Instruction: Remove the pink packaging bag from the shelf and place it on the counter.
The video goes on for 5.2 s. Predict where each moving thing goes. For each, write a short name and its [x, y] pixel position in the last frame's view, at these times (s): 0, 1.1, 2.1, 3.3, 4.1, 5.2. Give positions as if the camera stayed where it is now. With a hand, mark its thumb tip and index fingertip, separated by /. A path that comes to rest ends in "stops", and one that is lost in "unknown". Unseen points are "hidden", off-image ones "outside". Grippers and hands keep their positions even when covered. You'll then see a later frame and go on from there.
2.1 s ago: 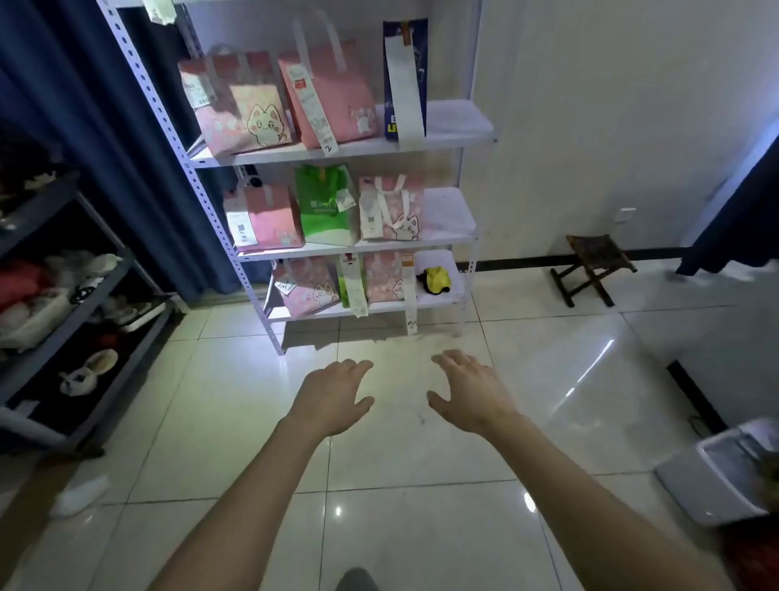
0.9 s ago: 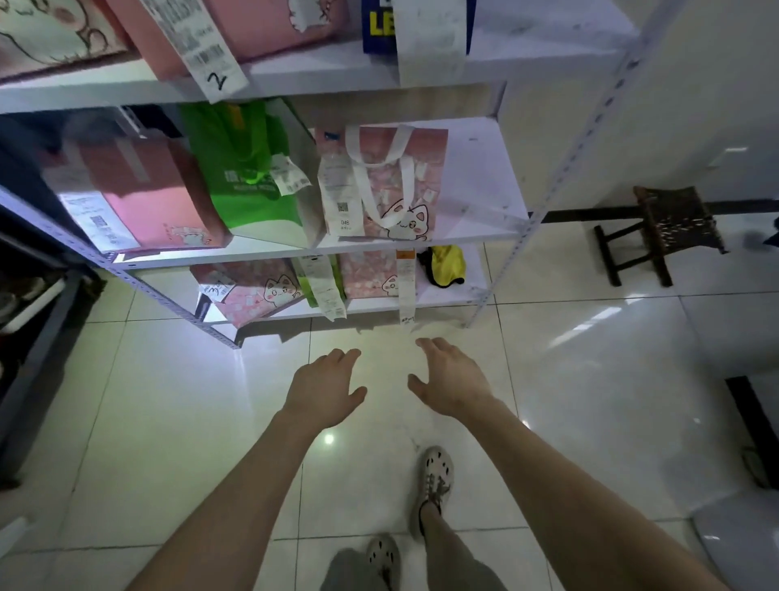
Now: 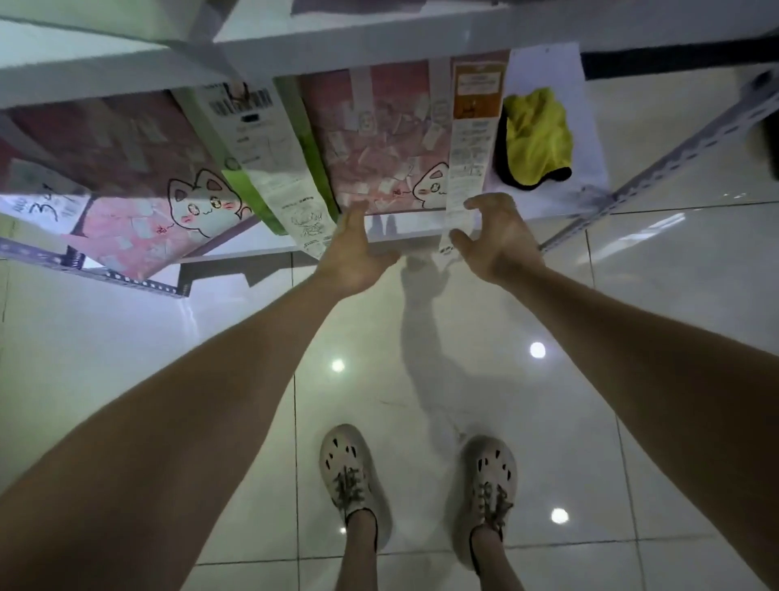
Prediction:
pink cat-print bag with orange label: [396, 140] [417, 165] [649, 352] hidden hidden hidden
left hand: [396, 251]/[362, 200] [357, 210]/[339, 181] [359, 333]/[358, 249] unknown
right hand: [454, 233]/[471, 207] [493, 186]/[523, 164] outside unknown

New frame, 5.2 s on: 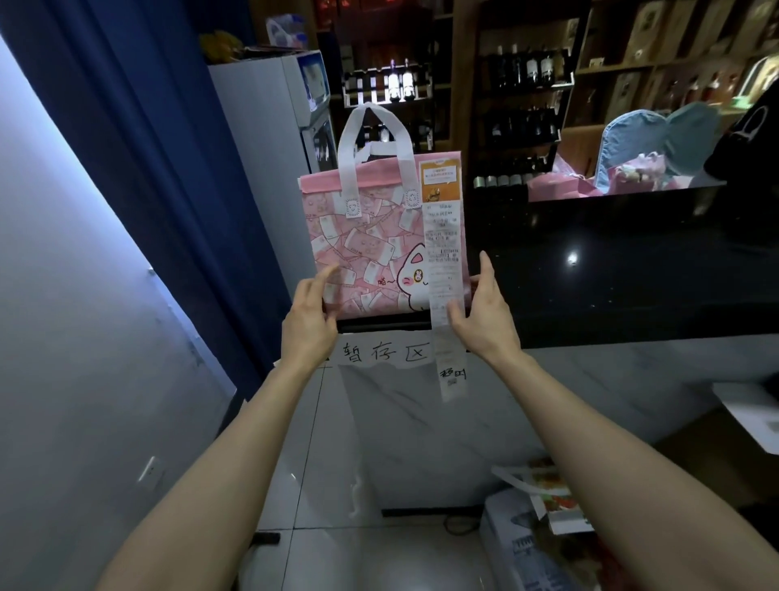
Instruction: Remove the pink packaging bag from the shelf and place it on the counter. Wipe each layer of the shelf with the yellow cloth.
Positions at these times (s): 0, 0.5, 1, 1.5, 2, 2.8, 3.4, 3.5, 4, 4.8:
left hand: [326, 316]/[337, 265] [312, 346]/[325, 309] [162, 545]/[162, 498] outside unknown
right hand: [450, 300]/[483, 251] [449, 338]/[475, 299] [253, 488]/[259, 448] outside outside outside outside outside outside outside

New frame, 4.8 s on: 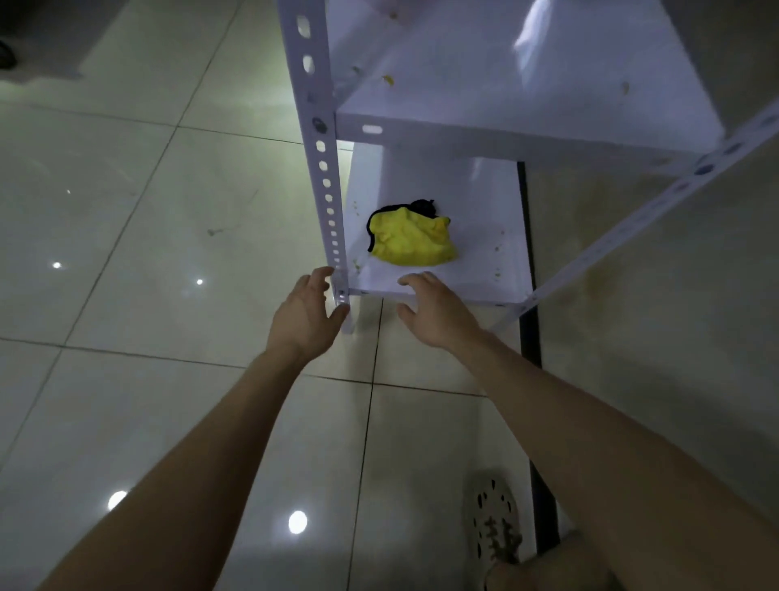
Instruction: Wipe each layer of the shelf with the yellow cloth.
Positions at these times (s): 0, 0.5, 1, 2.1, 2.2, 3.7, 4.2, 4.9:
yellow cloth with black trim: [410, 235] [410, 235] [410, 235] [402, 235] [401, 234] [370, 198] [381, 259] [486, 219]
left hand: [346, 304]/[330, 270] [339, 326]/[330, 298] [357, 375]/[346, 339] [336, 216]/[316, 192] [340, 213]/[318, 190] [342, 214]/[315, 191] [345, 231]/[318, 218] [392, 320]/[415, 280]
right hand: [400, 309]/[403, 286] [400, 302]/[405, 276] [428, 346]/[430, 306] [404, 232]/[406, 208] [401, 234]/[402, 212] [367, 212]/[368, 188] [385, 276]/[377, 250] [493, 234]/[492, 213]

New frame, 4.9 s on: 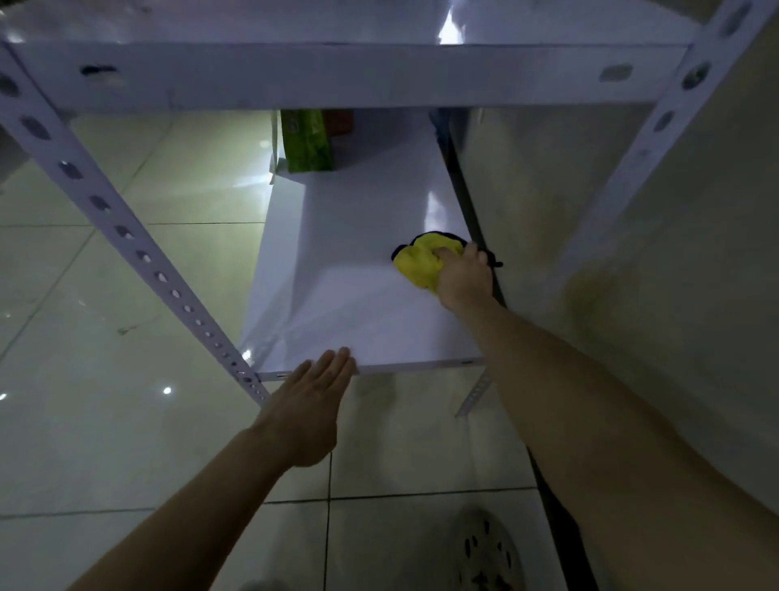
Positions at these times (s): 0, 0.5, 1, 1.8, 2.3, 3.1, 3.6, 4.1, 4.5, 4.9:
yellow cloth with black trim: [432, 260] [419, 260] [308, 345] [282, 259] [296, 318] [406, 233] [401, 285] [395, 360] [340, 233] outside
left hand: [326, 409]/[350, 347] [330, 429]/[351, 350] [244, 427]/[245, 414] [206, 309]/[187, 289] [221, 347]/[197, 335] [296, 420]/[343, 355] [303, 420]/[340, 356] [300, 429]/[320, 370] [60, 281]/[87, 261] unknown
right hand: [445, 276]/[440, 253] [428, 283]/[422, 252] [330, 364]/[299, 331] [291, 269]/[275, 251] [320, 345]/[296, 308] [411, 236]/[428, 213] [406, 320]/[405, 281] [417, 364]/[410, 325] [409, 244]/[394, 118] outside

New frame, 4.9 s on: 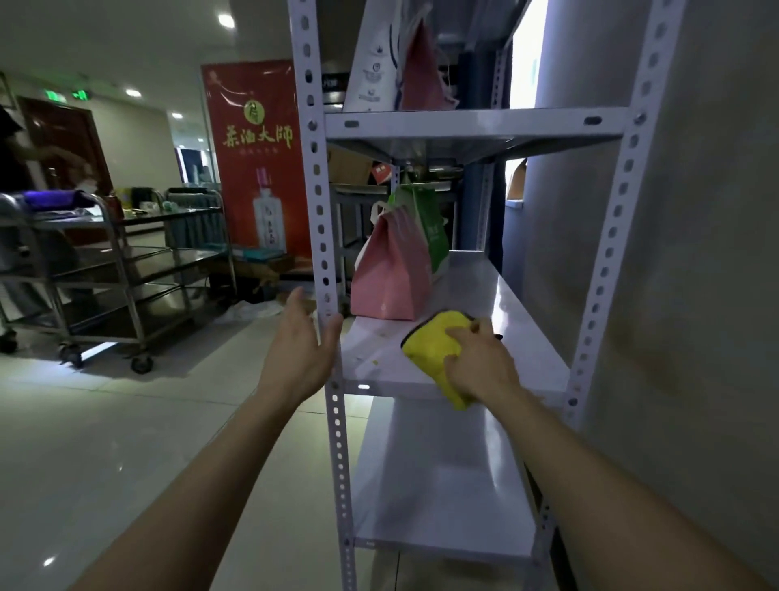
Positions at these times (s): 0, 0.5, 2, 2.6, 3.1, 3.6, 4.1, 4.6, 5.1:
yellow cloth with black trim: [441, 351] [435, 364] [467, 362] [489, 358] [475, 317] [487, 359] [398, 362] [374, 339] [370, 358]
left hand: [339, 310]/[304, 287] [337, 268]/[308, 237] [337, 270]/[304, 245] [426, 346]/[413, 334] [427, 347]/[416, 328] [429, 349]/[412, 324] [331, 306]/[296, 289] [340, 294]/[306, 267] [340, 296]/[307, 270]
right hand: [452, 356]/[451, 331] [434, 358]/[434, 339] [470, 357]/[464, 344] [477, 353]/[486, 338] [467, 305]/[476, 313] [485, 353]/[485, 342] [395, 355]/[393, 347] [369, 330]/[372, 326] [357, 352]/[352, 347]

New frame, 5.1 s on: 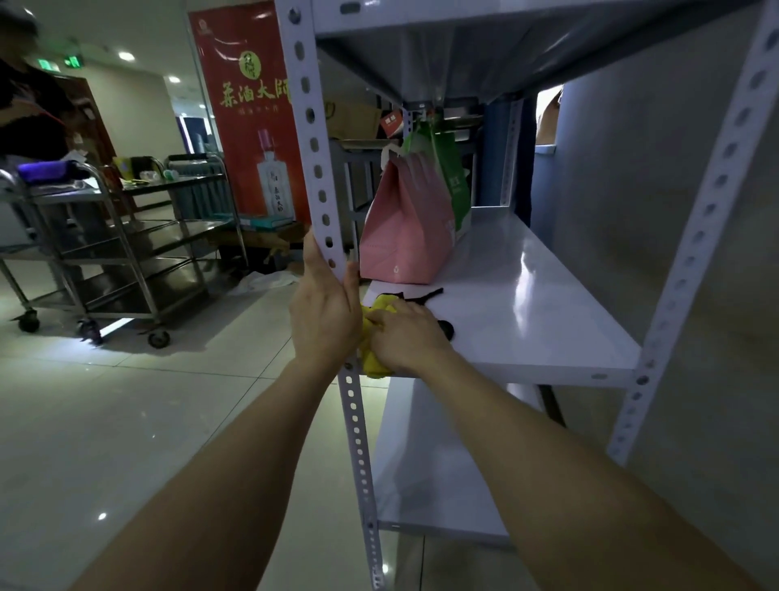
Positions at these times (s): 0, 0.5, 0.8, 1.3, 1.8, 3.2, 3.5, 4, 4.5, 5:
yellow cloth with black trim: [387, 331] [540, 330] [516, 299] [493, 350] [468, 572] outside outside [368, 28] [540, 45] [427, 50]
left hand: [348, 259]/[307, 230] [426, 306]/[401, 272] [404, 322]/[391, 289] [412, 344]/[405, 318] [353, 579]/[356, 537] [142, 70]/[166, 63] outside outside outside outside
right hand: [372, 326]/[367, 319] [540, 322]/[533, 327] [497, 278]/[507, 296] [498, 353]/[480, 331] outside/[459, 544] outside outside [369, 20]/[366, 40] [531, 35]/[536, 64] [422, 34]/[420, 58]

